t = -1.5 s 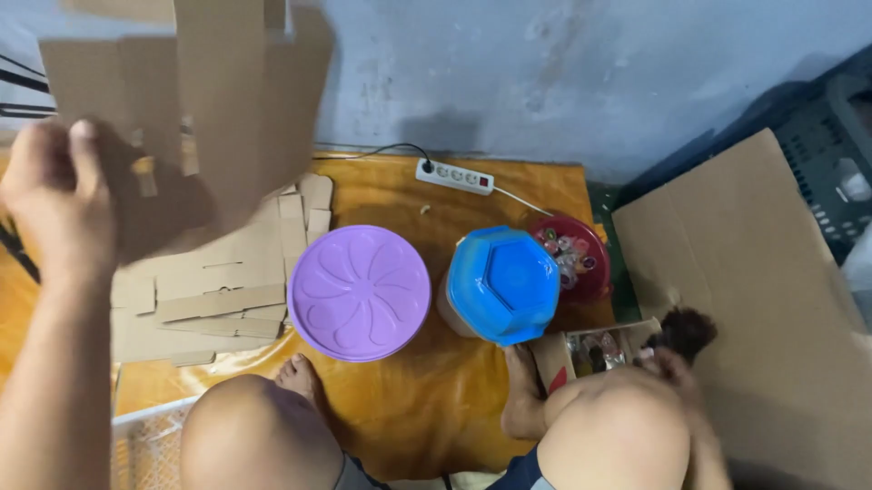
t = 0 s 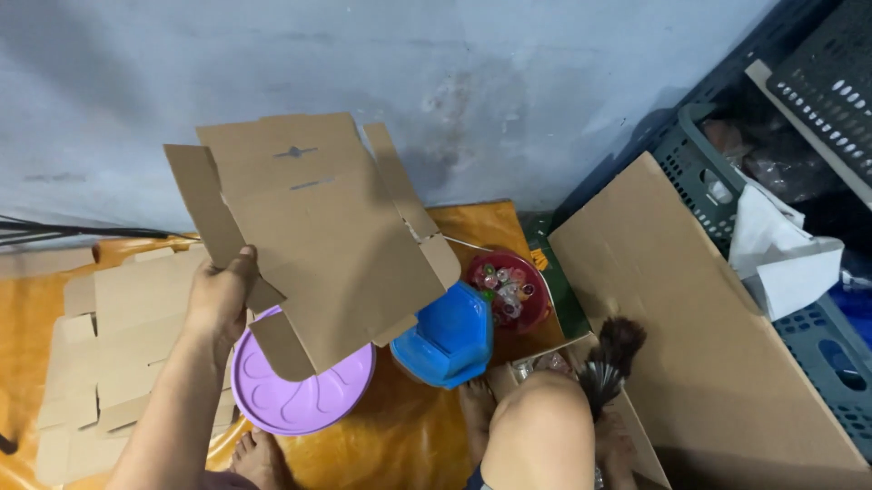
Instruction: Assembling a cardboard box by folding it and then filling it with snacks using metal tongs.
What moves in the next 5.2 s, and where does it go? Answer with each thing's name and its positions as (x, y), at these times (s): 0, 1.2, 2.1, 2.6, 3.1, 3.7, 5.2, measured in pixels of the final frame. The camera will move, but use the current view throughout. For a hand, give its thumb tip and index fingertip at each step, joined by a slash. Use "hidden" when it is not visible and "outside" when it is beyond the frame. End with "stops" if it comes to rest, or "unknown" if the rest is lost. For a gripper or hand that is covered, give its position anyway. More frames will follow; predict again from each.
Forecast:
brown cardboard folding box: (316, 238) (275, 197) (233, 257) (257, 186) (314, 225) (316, 220) (363, 296)
dark feather duster: (609, 365) (435, 188) (453, 225) (558, 241) (378, 231) (590, 340) (585, 345)
left hand: (258, 239)/(260, 244) (228, 237)/(226, 230) (191, 262)/(211, 208) (178, 235)/(173, 238) (263, 238)/(255, 232) (239, 241)/(230, 236) (251, 231)/(267, 217)
right hand: (601, 371)/(610, 374) (491, 285)/(497, 272) (511, 304)/(515, 285) (581, 322)/(592, 309) (448, 322)/(447, 286) (599, 351)/(613, 361) (453, 222)/(450, 204)

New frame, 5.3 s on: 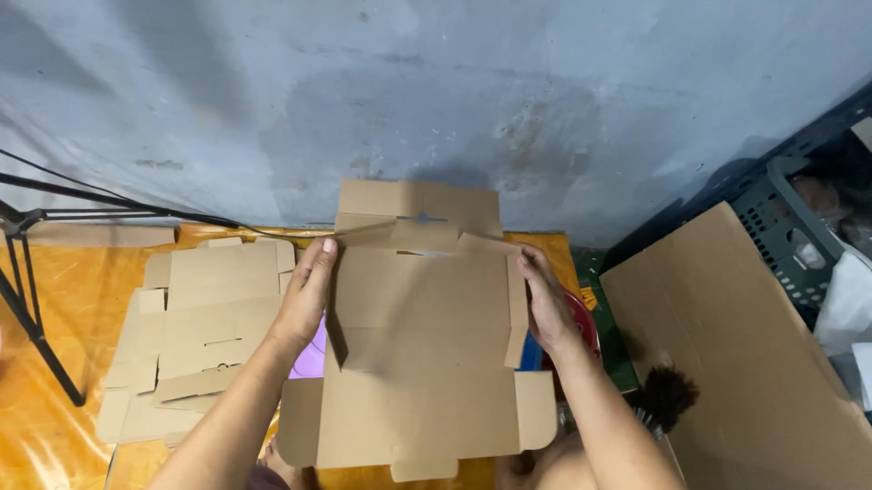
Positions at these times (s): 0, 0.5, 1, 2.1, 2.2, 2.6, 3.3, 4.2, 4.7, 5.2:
brown cardboard folding box: (422, 321) (421, 334) (425, 343) (432, 278) (411, 230) (429, 202) (423, 251) (428, 261) (426, 271) (435, 268)
left hand: (335, 237)/(344, 230) (328, 240)/(331, 234) (328, 229)/(345, 226) (365, 266)/(363, 259) (352, 264)/(348, 252) (386, 247)/(373, 253) (327, 246)/(340, 232) (324, 240)/(326, 242) (281, 237)/(343, 253) (340, 243)/(358, 241)
right hand: (514, 255)/(507, 244) (510, 260)/(502, 258) (538, 257)/(516, 246) (525, 265)/(542, 240) (520, 279)/(521, 271) (479, 292)/(505, 266) (507, 278)/(502, 260) (539, 262)/(537, 249) (572, 269)/(518, 255) (534, 270)/(525, 253)

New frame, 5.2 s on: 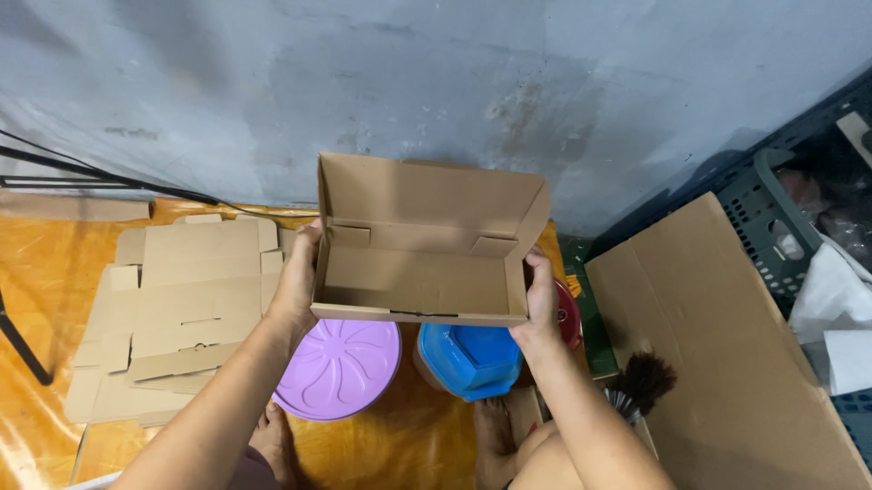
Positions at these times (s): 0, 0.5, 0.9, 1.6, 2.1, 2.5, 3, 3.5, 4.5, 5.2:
brown cardboard folding box: (425, 248) (426, 255) (422, 267) (414, 275) (385, 277) (344, 316) (335, 321) (357, 325) (473, 343) (351, 328)
sealed clear water cup: hidden hidden hidden hidden hidden hidden hidden hidden outside (612, 480)
left hand: (327, 218)/(346, 218) (323, 232)/(334, 211) (301, 226)/(313, 223) (320, 237)/(330, 219) (303, 230)/(315, 218) (289, 277)/(283, 279) (339, 325)/(304, 279) (361, 335)/(343, 275) (563, 347)/(567, 310) unknown
right hand: (526, 253)/(517, 235) (521, 258)/(523, 234) (528, 248)/(520, 255) (506, 252)/(504, 230) (459, 251)/(474, 240) (419, 283)/(425, 285) (395, 327)/(419, 292) (428, 295)/(441, 272) (508, 288)/(508, 272) outside/(616, 471)

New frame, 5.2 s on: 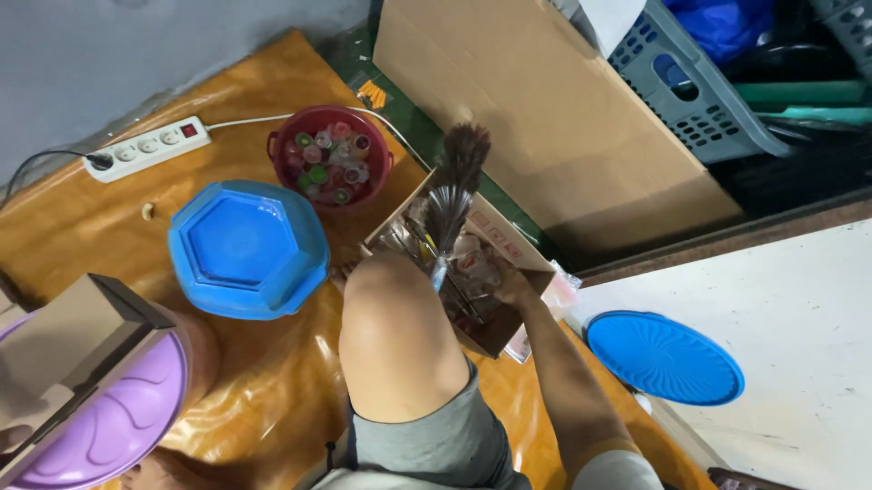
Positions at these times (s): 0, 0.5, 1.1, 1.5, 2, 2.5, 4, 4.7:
brown cardboard folding box: (67, 377) (75, 373) (62, 378) (52, 385) (24, 407) (24, 405) (47, 384) (39, 397)
sealed clear water cup: (480, 269) (492, 272) (164, 328) (37, 410) (44, 395) (71, 366) (76, 379) (66, 388)
right hand: (473, 286)/(484, 256) (500, 281)/(520, 244) (224, 324)/(229, 241) (121, 389)/(57, 347) (141, 356)/(72, 369) (100, 346)/(99, 349) (80, 372)/(66, 351) (113, 409)/(91, 369)

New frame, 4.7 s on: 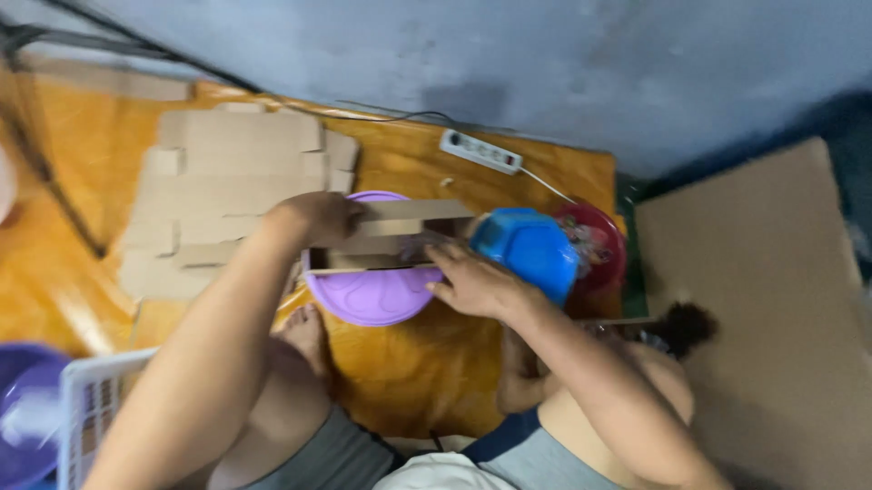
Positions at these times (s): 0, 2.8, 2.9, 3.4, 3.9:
brown cardboard folding box: (386, 237) (361, 244) (378, 243) (387, 237) (388, 232)
small green jelly cup: hidden (595, 257) (599, 250) (468, 304) hidden
left hand: (358, 221)/(359, 219) (307, 251)/(308, 204) (329, 254)/(317, 208) (340, 236)/(348, 230) (354, 216)/(366, 211)
right hand: (431, 282)/(427, 248) (591, 248)/(593, 245) (597, 239)/(597, 232) (455, 288)/(451, 278) (444, 257)/(451, 250)

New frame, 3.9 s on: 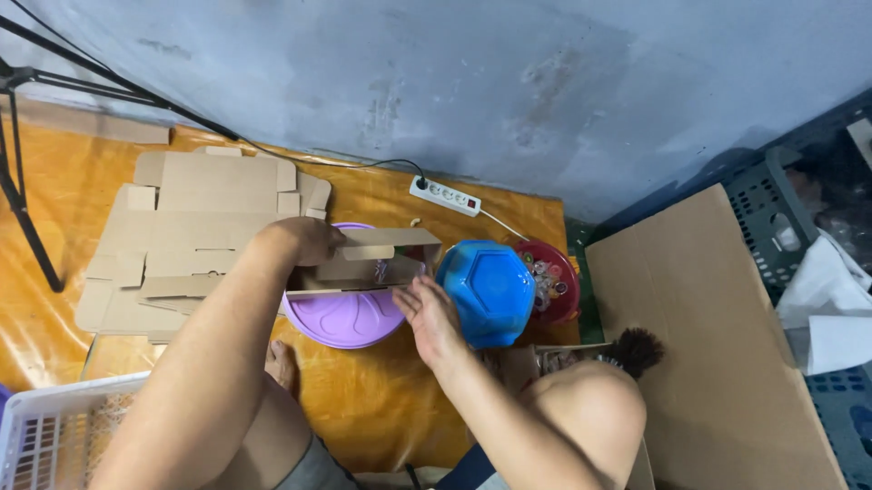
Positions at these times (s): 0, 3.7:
right hand: (415, 279)/(421, 276) outside

